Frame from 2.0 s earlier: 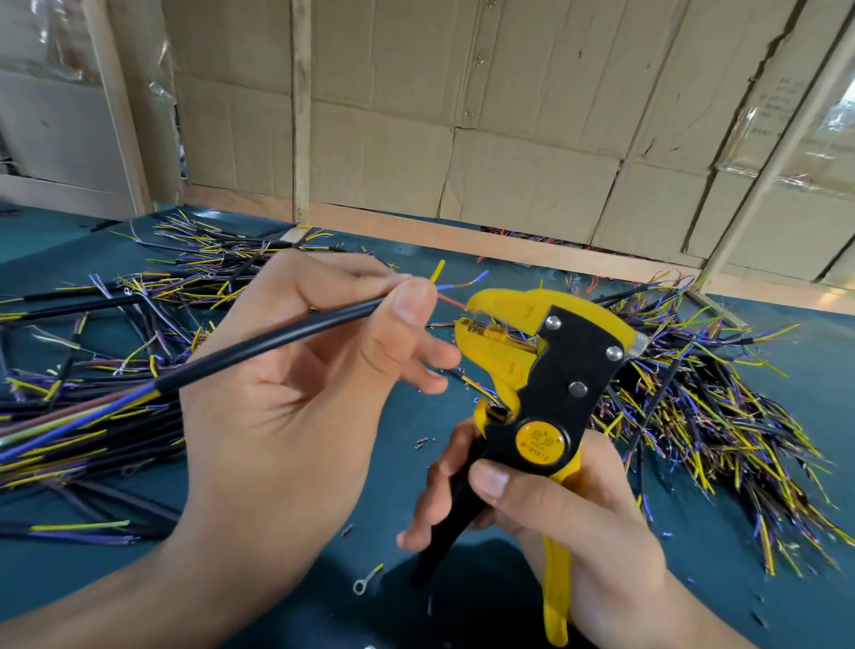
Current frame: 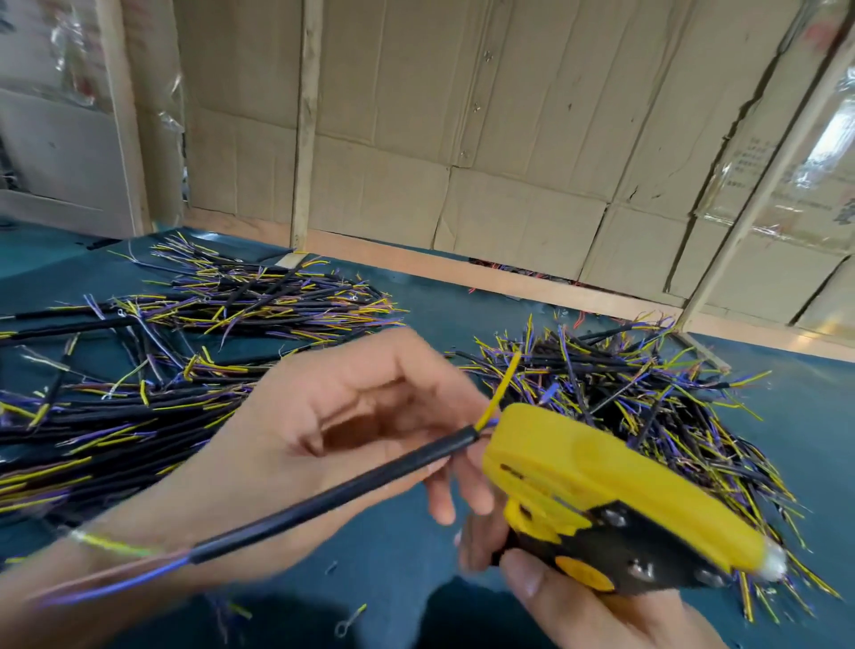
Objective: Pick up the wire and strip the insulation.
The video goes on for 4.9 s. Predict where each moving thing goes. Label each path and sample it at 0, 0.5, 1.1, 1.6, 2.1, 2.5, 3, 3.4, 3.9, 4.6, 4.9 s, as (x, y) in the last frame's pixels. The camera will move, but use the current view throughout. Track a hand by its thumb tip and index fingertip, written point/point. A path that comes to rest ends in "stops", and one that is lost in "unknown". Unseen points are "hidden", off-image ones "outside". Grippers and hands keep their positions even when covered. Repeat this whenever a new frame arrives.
yellow and black wire stripper: hidden hidden hidden (579, 417) (571, 406) (754, 378) (722, 385) (625, 392) (650, 402) (675, 389) (574, 415)
short black three-core cable: hidden hidden hidden (382, 382) (422, 431) (578, 286) hidden hidden hidden hidden hidden
short black three-core cable: hidden hidden hidden hidden hidden hidden hidden (367, 352) (456, 398) (438, 351) (410, 328)

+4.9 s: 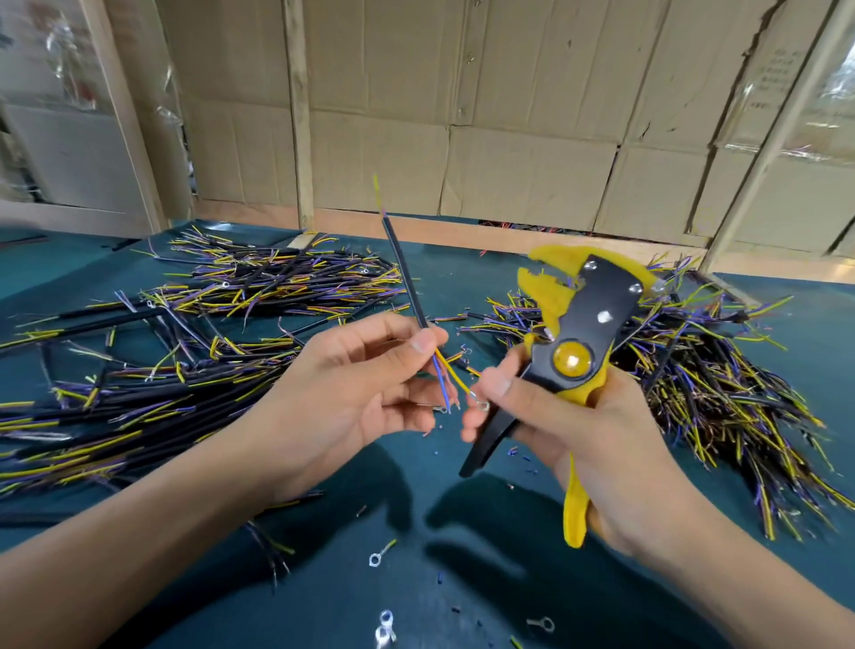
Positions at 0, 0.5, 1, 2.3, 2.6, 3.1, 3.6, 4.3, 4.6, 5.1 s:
yellow and black wire stripper: (574, 352) (588, 344) (582, 347) (638, 326) (604, 339) (589, 340) (586, 343) (572, 355) (562, 362) (586, 354)
short black three-core cable: (360, 386) (360, 386) (379, 401) (384, 281) (374, 284) (347, 275) hidden hidden hidden hidden
short black three-core cable: (409, 375) (409, 375) (409, 375) (409, 375) (409, 375) (409, 375) (406, 386) (405, 324) (415, 333) (411, 333)
left hand: (428, 346)/(447, 347) (307, 304)/(327, 285) (414, 400)/(412, 374) (395, 334)/(413, 339) (391, 327)/(415, 331) (361, 300)/(368, 304) (398, 380)/(395, 372) (416, 320)/(424, 319) (423, 326)/(420, 338) (423, 325)/(420, 340)
right hand: (488, 392)/(495, 383) (507, 369)/(523, 373) (509, 372)/(520, 377) (547, 340)/(551, 346) (524, 367)/(523, 368) (516, 370)/(521, 369) (510, 371)/(517, 368) (488, 395)/(489, 380) (470, 410)/(480, 387) (489, 397)/(505, 372)

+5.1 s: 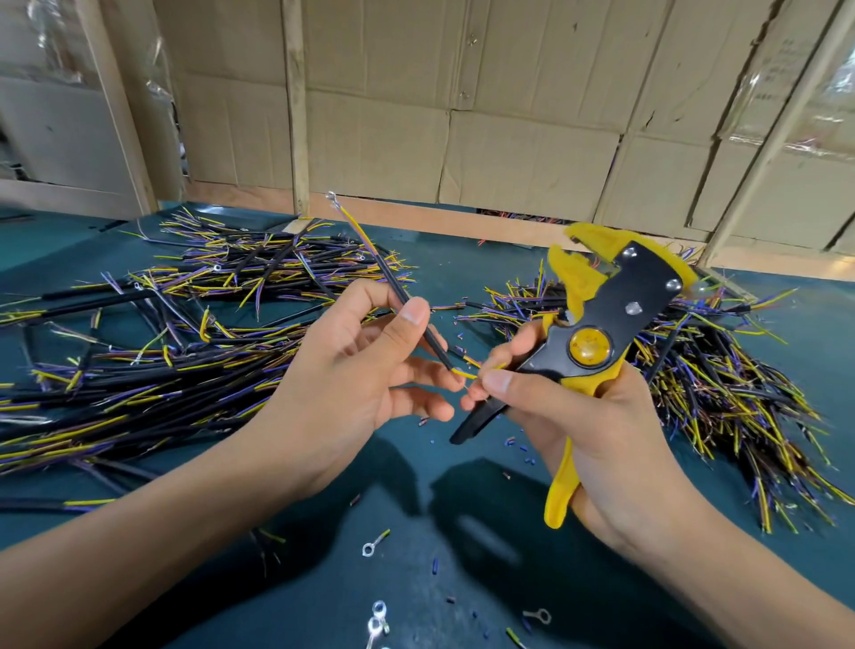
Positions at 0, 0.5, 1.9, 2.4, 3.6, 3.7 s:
yellow and black wire stripper: (592, 341) (580, 372) (602, 335) (579, 337) (595, 345) (579, 340)
short black three-core cable: (413, 310) (388, 304) (366, 256) (403, 271) (440, 306) (443, 280)
left hand: (422, 309)/(419, 325) (394, 305)/(392, 316) (435, 332)/(434, 289) (460, 354)/(452, 304) (458, 391)/(468, 346) (450, 370)/(460, 332)
right hand: (490, 385)/(507, 359) (476, 382)/(501, 353) (516, 343)/(488, 331) (491, 383)/(488, 355) (510, 376)/(518, 361) (532, 391)/(511, 370)

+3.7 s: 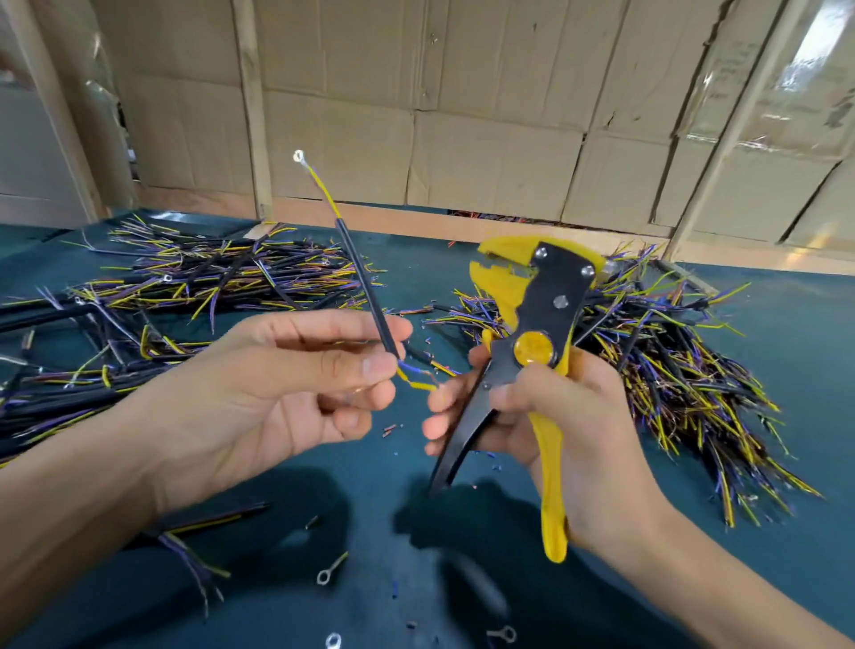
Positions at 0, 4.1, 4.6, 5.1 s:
yellow and black wire stripper: (534, 344) hidden (493, 410) (492, 393)
short black three-core cable: (367, 290) hidden (347, 328) (318, 342)

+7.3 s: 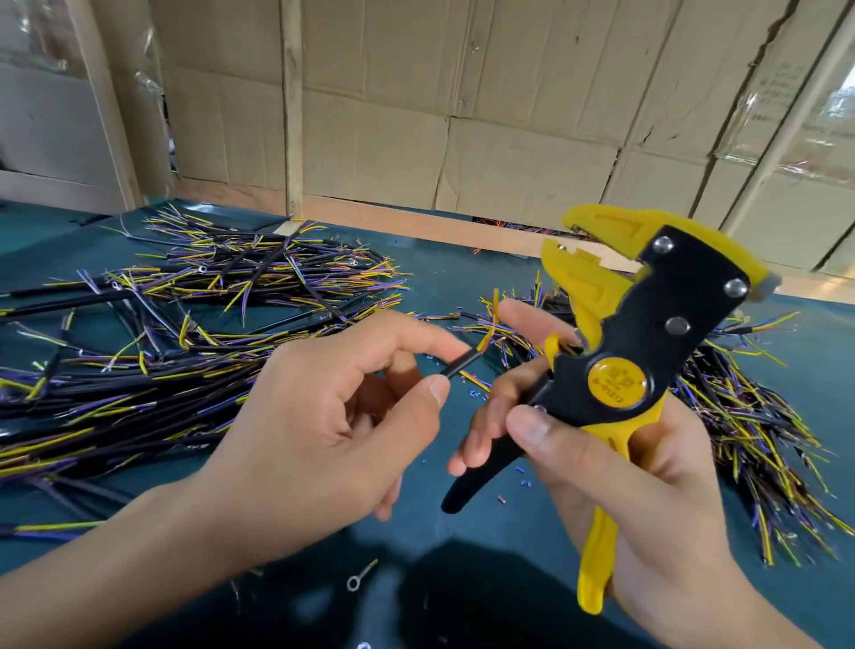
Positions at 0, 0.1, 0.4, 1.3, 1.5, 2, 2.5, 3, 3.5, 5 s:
yellow and black wire stripper: hidden hidden (609, 382) (593, 367) (599, 364) (611, 359) (561, 407) (564, 404) (578, 381) (568, 366)
short black three-core cable: (452, 368) (454, 370) (448, 366) (442, 346) (447, 344) (444, 331) (433, 310) (440, 314) (441, 319) hidden
left hand: (444, 387)/(465, 366) (446, 388)/(467, 366) (435, 380)/(461, 358) (422, 365)/(456, 341) (425, 368)/(456, 341) (433, 360)/(463, 341) (413, 349)/(438, 306) (415, 343)/(439, 302) (425, 347)/(454, 328) (372, 382)/(348, 371)

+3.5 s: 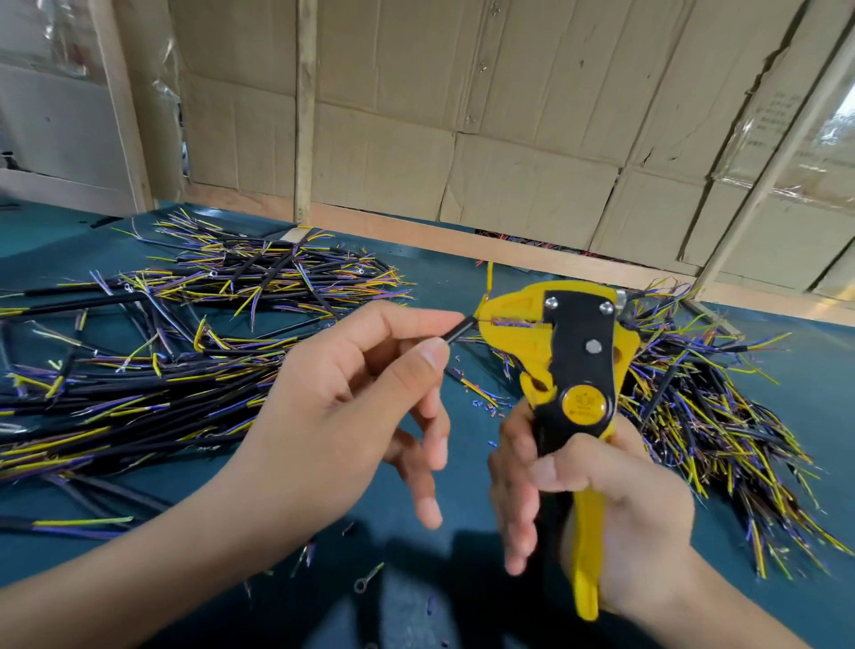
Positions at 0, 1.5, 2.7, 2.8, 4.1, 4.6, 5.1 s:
yellow and black wire stripper: (583, 395) (572, 380) (646, 349) (662, 345) (593, 372) (664, 340) (645, 347)
short black three-core cable: hidden (381, 397) (492, 407) (504, 407) (423, 344) (486, 468) (499, 462)
left hand: (439, 358)/(466, 341) (379, 390)/(355, 378) (491, 428)/(510, 429) (483, 435)/(504, 444) (431, 337)/(459, 287) (494, 452)/(536, 421) (503, 498)/(536, 446)
right hand: (534, 509)/(516, 477) (492, 408)/(492, 378) (539, 364)/(556, 342) (561, 354)/(581, 335) (494, 435)/(503, 385) (560, 371)/(580, 343) (571, 392)/(559, 345)

